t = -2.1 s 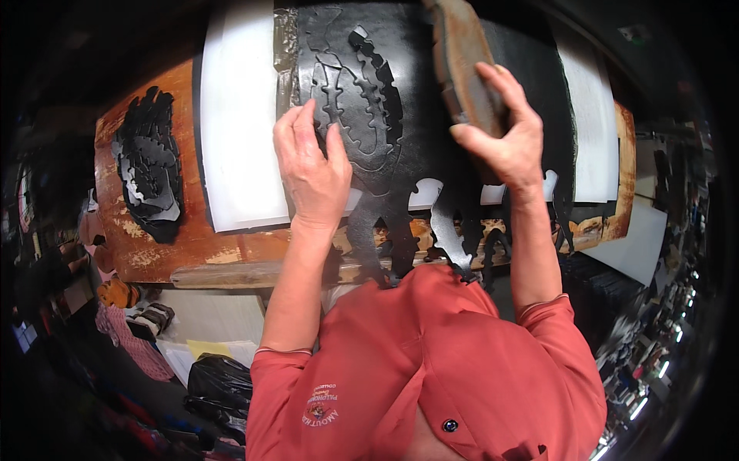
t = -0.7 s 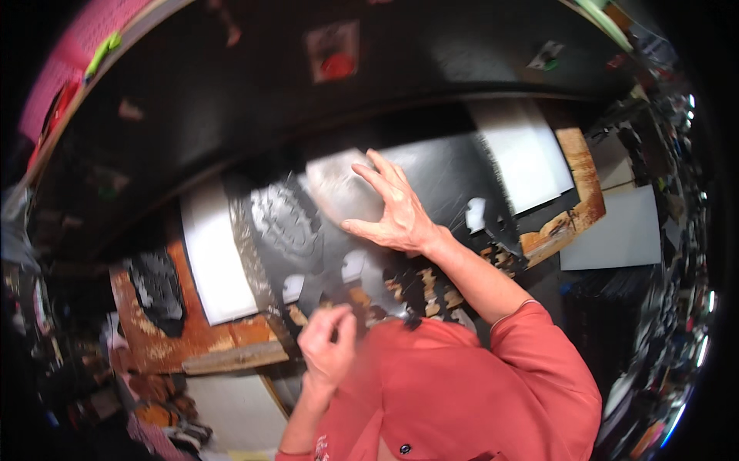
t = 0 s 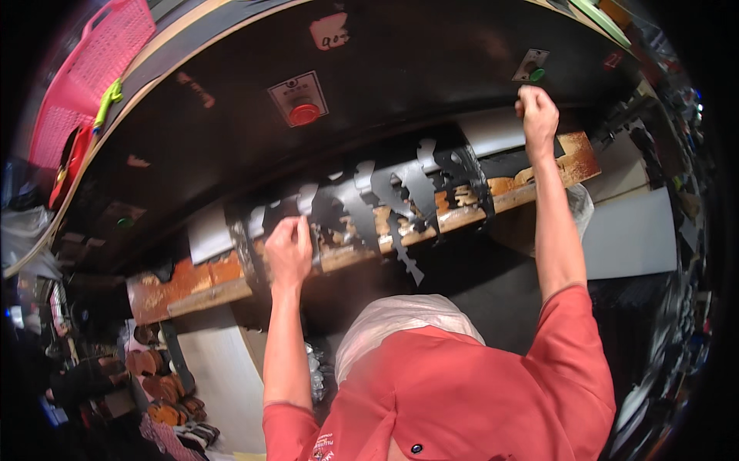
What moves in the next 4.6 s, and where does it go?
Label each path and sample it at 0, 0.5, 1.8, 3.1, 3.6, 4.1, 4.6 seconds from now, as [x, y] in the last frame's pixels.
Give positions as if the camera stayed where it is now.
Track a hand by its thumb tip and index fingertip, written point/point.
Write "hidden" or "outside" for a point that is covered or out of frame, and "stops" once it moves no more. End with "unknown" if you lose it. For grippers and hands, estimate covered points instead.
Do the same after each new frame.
sole-shaped metal cutting die: hidden hidden [329, 136] [383, 122] [373, 128] [383, 153] [383, 153]
sliding wooden press table with white cutting board: [364, 219] [362, 211] [344, 201] [344, 201] [344, 201] [368, 206] [368, 200]
large black leather sheet: [358, 196] [354, 196] [344, 173] [344, 173] [344, 173] [342, 184] [355, 184]
left hand: [303, 219]/[301, 223] [331, 230]/[323, 233] [294, 168]/[285, 149] [295, 169]/[285, 151] [291, 188]/[288, 175] [331, 230]/[329, 226] [322, 190]/[319, 191]
right hand: [521, 90]/[516, 94] [467, 164]/[471, 170] [313, 163]/[312, 119] [372, 149]/[364, 110] [370, 156]/[377, 108] [397, 121]/[403, 97] [516, 107]/[514, 112]

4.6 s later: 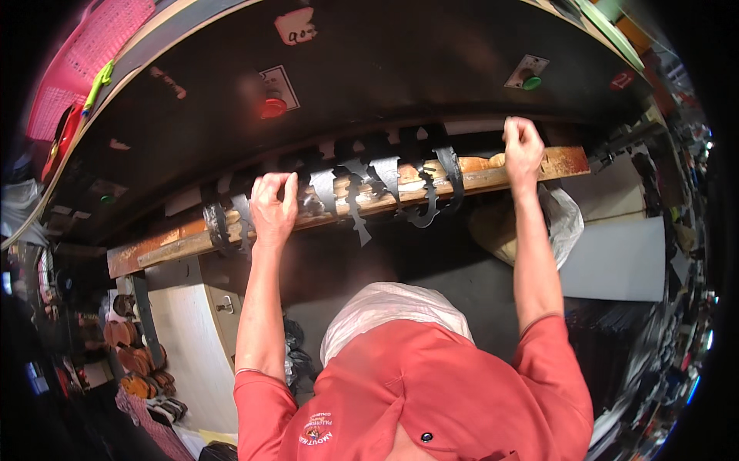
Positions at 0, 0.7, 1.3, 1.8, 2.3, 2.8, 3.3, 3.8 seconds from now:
sole-shaped metal cutting die: [368, 146] [368, 146] [368, 146] [365, 149] [388, 144] [432, 124] [443, 145] [441, 137]
sliding wooden press table with white cutting board: [346, 190] [344, 185] [340, 223] stops
large black leather sheet: [335, 173] [333, 173] [326, 204] stops
left hand: [296, 177]/[293, 178] [351, 183]/[344, 188] [350, 249]/[348, 248] [326, 193]/[321, 173] [338, 183]/[336, 178] [334, 182]/[332, 178] [372, 173]/[375, 155] [366, 185]/[373, 168]
right hand: [504, 119]/[501, 123] [465, 157]/[466, 160] [420, 174]/[430, 157] [341, 176]/[357, 140] [360, 148]/[369, 126] [412, 129]/[412, 109] [427, 171]/[444, 133] [443, 166]/[443, 123]

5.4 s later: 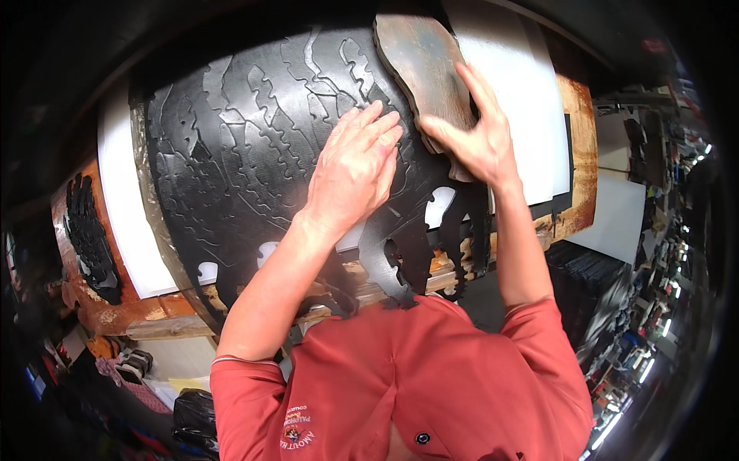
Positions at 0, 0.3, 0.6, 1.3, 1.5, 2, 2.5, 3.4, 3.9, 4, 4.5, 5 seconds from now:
sole-shaped metal cutting die: [425, 81] [429, 84] [427, 86] [449, 119] [460, 140] [460, 140] [460, 140] [460, 140] [414, 56] [414, 52] [491, 52] [536, 110]
sliding wooden press table with white cutting board: [323, 173] [323, 173] [323, 173] [323, 173] [325, 193] [338, 190] [341, 185] [318, 178] [317, 168] stops
large black leather sheet: [312, 161] [312, 161] [312, 161] [312, 161] [312, 179] [324, 189] [327, 191] [323, 172] [316, 156] stops
left hand: [388, 151]/[399, 130] [392, 151]/[402, 129] [391, 152]/[398, 129] [359, 227]/[364, 203] [359, 293]/[361, 290] [355, 272]/[355, 278] [364, 272]/[357, 275] [386, 288]/[374, 291] [373, 144]/[369, 111] [377, 138]/[372, 101] [378, 71]/[359, 55] [394, 65]/[381, 38]
right hand: [421, 120]/[456, 65] [447, 154]/[458, 111] [442, 144]/[449, 102] [444, 152]/[461, 110] [476, 161]/[497, 131] [573, 162]/[566, 161] [494, 202]/[493, 209] [518, 173]/[512, 178] [406, 78]/[440, 35] [409, 78]/[440, 36] [483, 80]/[487, 35] [522, 117]/[547, 98]

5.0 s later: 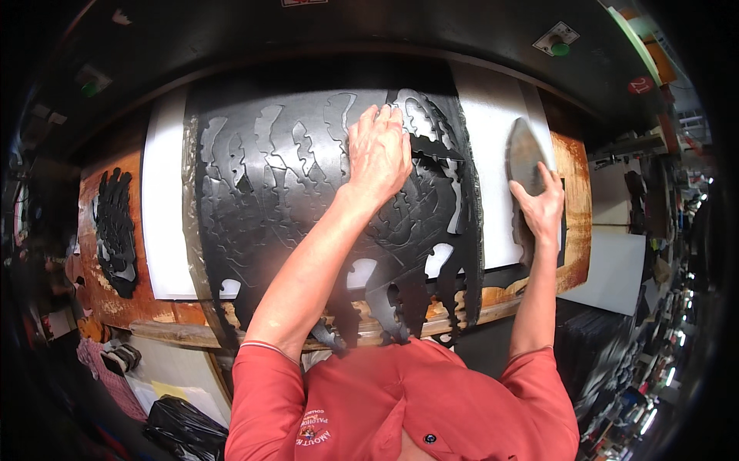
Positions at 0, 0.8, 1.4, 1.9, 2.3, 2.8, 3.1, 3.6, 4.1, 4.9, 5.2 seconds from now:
bunch of black leather cutouts: hidden [452, 102] [447, 110] [458, 123] [472, 132] [559, 176] [612, 176] [490, 119] [252, 227] [243, 223] [245, 208]
notched U-shaped black leather strip: hidden hidden hidden hidden hidden [390, 109] [403, 120] [392, 136] stops
left hand: [403, 137]/[394, 110] [394, 100]/[382, 96] [428, 140]/[433, 130] [443, 147]/[447, 135] [461, 149]/[443, 137] [369, 99]/[378, 107] [394, 107]/[387, 114] [215, 266]/[189, 257] [218, 255]/[228, 252] [186, 262]/[177, 249] [247, 234]/[250, 228]
right hand: [516, 185]/[542, 165] [450, 107]/[445, 114] [448, 111]/[447, 103] [458, 121]/[465, 115] [471, 131]/[462, 126] [593, 162]/[586, 160] [608, 162]/[596, 151] [481, 96]/[457, 106] [257, 241]/[250, 236] [262, 239]/[251, 235] [258, 224]/[258, 217]

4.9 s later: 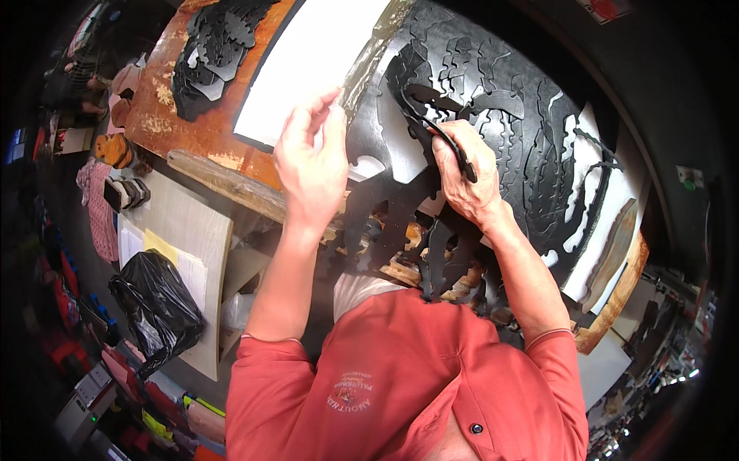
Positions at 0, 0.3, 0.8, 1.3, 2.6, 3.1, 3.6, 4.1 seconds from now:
bunch of black leather cutouts: [430, 115] [439, 104] [449, 103] [456, 92] [626, 112] [486, 153] stops
notched U-shaped black leather strip: hidden hidden hidden hidden [367, 101] [423, 134] [434, 131] [432, 132]
left hand: [343, 108]/[331, 90] [433, 128]/[420, 125] [452, 139]/[437, 128] [422, 125]/[427, 128] [347, 107]/[369, 108] [435, 160]/[434, 153] [458, 167]/[457, 143] [460, 163]/[465, 145]
right hand: [436, 144]/[433, 131] [444, 128]/[440, 120] [455, 116]/[443, 113] [468, 97]/[466, 80] [655, 121]/[636, 114] [485, 191]/[488, 175] [474, 191]/[488, 173] [486, 181]/[490, 161]

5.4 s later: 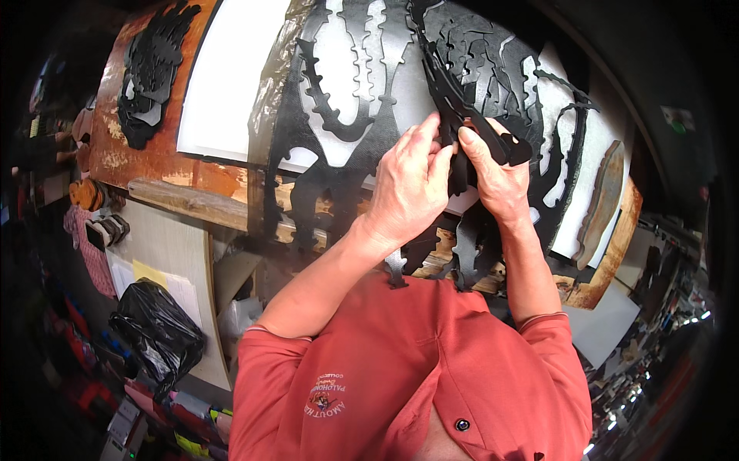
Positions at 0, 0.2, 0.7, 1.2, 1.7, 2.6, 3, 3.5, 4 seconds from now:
bunch of black leather cutouts: [464, 109] [464, 106] [454, 94] [446, 99] [537, 82] [515, 142] [518, 144] [529, 132] [530, 133]
notched U-shaped black leather strip: hidden hidden hidden [422, 119] [375, 112] [449, 136] [475, 124] [451, 127] [427, 143]
left hand: [444, 149]/[438, 120] [426, 136]/[425, 111] [425, 134]/[422, 125] [425, 127]/[435, 124] [350, 107]/[362, 105] [472, 178]/[466, 175] [488, 149]/[490, 163] [471, 157]/[469, 158] [522, 163]/[501, 132]
right hand: [462, 131]/[455, 129] [465, 131]/[462, 120] [460, 128]/[455, 107] [438, 142]/[450, 106] [560, 80]/[546, 81] [510, 171]/[517, 161] [507, 171]/[515, 161] [526, 167]/[528, 160] [529, 158]/[521, 153]

